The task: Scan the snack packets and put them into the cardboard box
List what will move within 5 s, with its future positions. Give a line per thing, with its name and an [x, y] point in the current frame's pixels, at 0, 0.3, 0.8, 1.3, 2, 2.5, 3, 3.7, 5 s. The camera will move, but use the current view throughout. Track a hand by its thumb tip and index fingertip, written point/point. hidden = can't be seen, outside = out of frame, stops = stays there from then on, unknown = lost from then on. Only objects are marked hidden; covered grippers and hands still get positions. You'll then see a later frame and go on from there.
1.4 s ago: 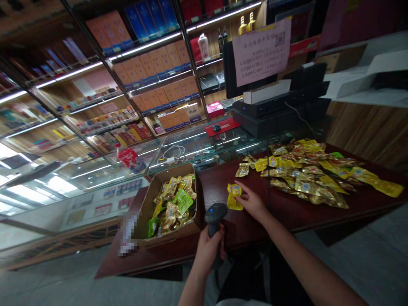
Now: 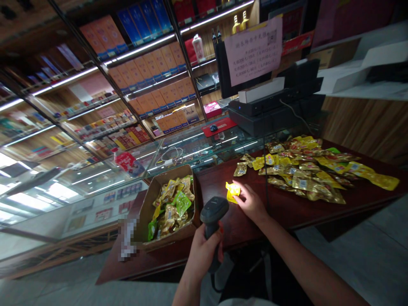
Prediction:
handheld barcode scanner: [214, 214] [214, 214] [212, 218] [209, 227] [212, 218] [216, 221] [216, 220] [214, 222] [219, 222]
yellow snack packet: [233, 192] [233, 192] [231, 192] [163, 194] [163, 219] stops
gold foil snack packet: [240, 169] [240, 169] [240, 169] [240, 169] [232, 191] [233, 201] [235, 201] [234, 195] [235, 193]
left hand: [224, 229]/[222, 232] [224, 229]/[222, 230] [221, 228]/[220, 229] [220, 227]/[219, 233] [221, 227]/[219, 229] [225, 231]/[223, 231] [226, 232]/[224, 231] [224, 234]/[222, 232] [229, 238]/[227, 239]
right hand: [236, 195]/[233, 182] [236, 196]/[233, 182] [234, 192]/[237, 177] [175, 199]/[172, 185] [234, 193]/[230, 186] [235, 204]/[231, 190] [236, 201]/[232, 195] [235, 204]/[229, 195] [236, 203]/[231, 192]

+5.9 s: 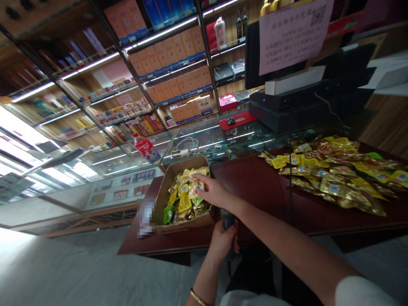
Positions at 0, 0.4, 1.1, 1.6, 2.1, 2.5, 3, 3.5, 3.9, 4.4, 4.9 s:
handheld barcode scanner: [228, 218] [229, 212] [230, 212] [231, 211] [232, 212] [231, 212] [232, 207] [232, 208] [231, 208] [224, 209] [224, 208]
gold foil snack packet: [196, 188] [184, 194] [184, 194] [184, 194] [184, 194] [184, 194] [184, 194] [184, 194] [184, 194] [184, 194] hidden
gold foil snack packet: [266, 157] [266, 157] [245, 191] [241, 191] [249, 192] [249, 189] [250, 188] [250, 188] [251, 188] [207, 170] hidden
yellow snack packet: [279, 162] [279, 162] [279, 162] [279, 162] [279, 162] [279, 162] [279, 162] [279, 162] [279, 162] [279, 162] [270, 159]
left hand: [240, 222]/[236, 225] [239, 223]/[237, 223] [239, 223]/[236, 223] [240, 225]/[237, 224] [241, 225]/[237, 224] [241, 224]/[237, 224] [243, 221]/[239, 218] [243, 224]/[240, 222] [242, 224]/[238, 221] [234, 218]/[231, 218] [234, 219]/[231, 219]
right hand: [198, 191]/[192, 176] [247, 167]/[246, 159] [253, 193]/[250, 185] [247, 195]/[252, 185] [254, 193]/[248, 185] [253, 195]/[249, 181] [256, 195]/[250, 181] [256, 195]/[250, 181] [257, 195]/[252, 182] [211, 172]/[213, 160] [255, 166]/[263, 156]

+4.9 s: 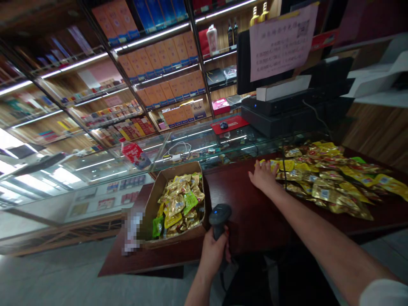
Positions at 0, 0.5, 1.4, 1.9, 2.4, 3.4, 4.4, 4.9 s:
handheld barcode scanner: [219, 218] [221, 220] [222, 219] [223, 218] [227, 219] [231, 221] [222, 219] [221, 220]
yellow snack packet: [265, 166] [245, 209] [242, 205] [244, 205] [247, 202] [248, 200] [190, 193] [190, 193]
yellow snack packet: [285, 165] [285, 165] [285, 165] [285, 165] [285, 165] [285, 165] [285, 165] [260, 177]
left hand: [230, 231]/[227, 230] [232, 231]/[227, 230] [233, 232]/[229, 230] [234, 231]/[229, 230] [240, 237]/[235, 231] [243, 239]/[238, 236] [232, 231]/[229, 231] [231, 231]/[229, 231]
right hand: [250, 172]/[257, 162] [251, 201]/[246, 198] [244, 208]/[240, 193] [246, 207]/[242, 191] [250, 201]/[245, 189] [253, 200]/[254, 182] [214, 172]/[217, 162] [251, 182]/[251, 177]

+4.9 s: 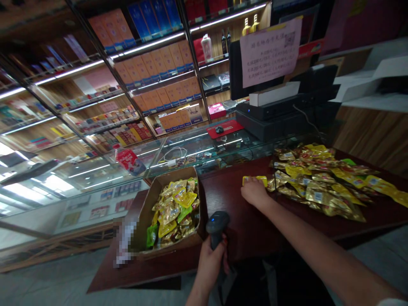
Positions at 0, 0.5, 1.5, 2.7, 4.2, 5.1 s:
handheld barcode scanner: [217, 227] [220, 227] [229, 226] [219, 226] [222, 228] [223, 228]
yellow snack packet: [255, 181] [245, 205] [247, 206] [199, 186] hidden hidden
gold foil snack packet: [272, 183] [272, 183] [272, 183] [272, 183] [250, 201] [250, 205]
left hand: [227, 238]/[225, 238] [231, 240]/[227, 239] [242, 244]/[238, 240] [229, 236]/[227, 237] [232, 240]/[228, 237] [235, 248]/[232, 243]
right hand: [247, 186]/[246, 181] [246, 209]/[247, 195] [248, 209]/[246, 189] [200, 184]/[203, 170] [250, 207]/[245, 195] [254, 206]/[247, 195]

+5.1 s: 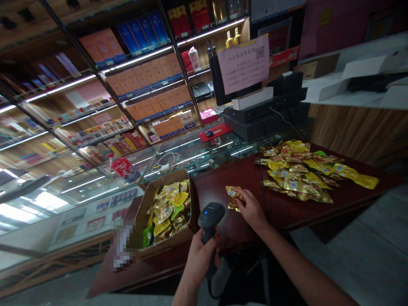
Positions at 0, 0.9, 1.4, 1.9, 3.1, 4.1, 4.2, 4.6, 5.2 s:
left hand: [219, 235]/[219, 232] [221, 235]/[219, 235] [218, 232]/[217, 231] [215, 227]/[215, 229] [217, 229]/[215, 230] stops
right hand: [239, 199]/[233, 190] [239, 199]/[234, 191] [238, 195]/[236, 187] [192, 183]/[190, 175] [243, 198]/[229, 190] [233, 203]/[231, 189] stops

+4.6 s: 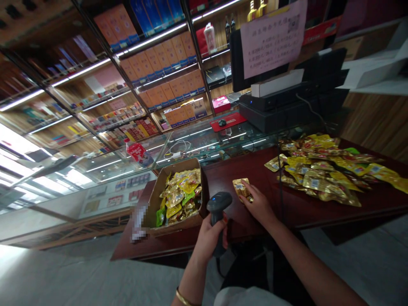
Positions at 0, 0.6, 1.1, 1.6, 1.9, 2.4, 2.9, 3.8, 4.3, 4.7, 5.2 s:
gold foil snack packet: [242, 190] [242, 189] [242, 194] [199, 172] [194, 175] stops
gold foil snack packet: [275, 163] [275, 163] [275, 163] [275, 163] [275, 163] [272, 165] [244, 189] [245, 188] [244, 190] stops
right hand: [243, 195]/[241, 181] [244, 195]/[241, 179] [241, 196]/[238, 189] [201, 177]/[201, 163] [217, 171]/[214, 161] [252, 175]/[261, 166] [246, 192]/[239, 183] [248, 189]/[242, 183] [245, 192]/[240, 185] stops

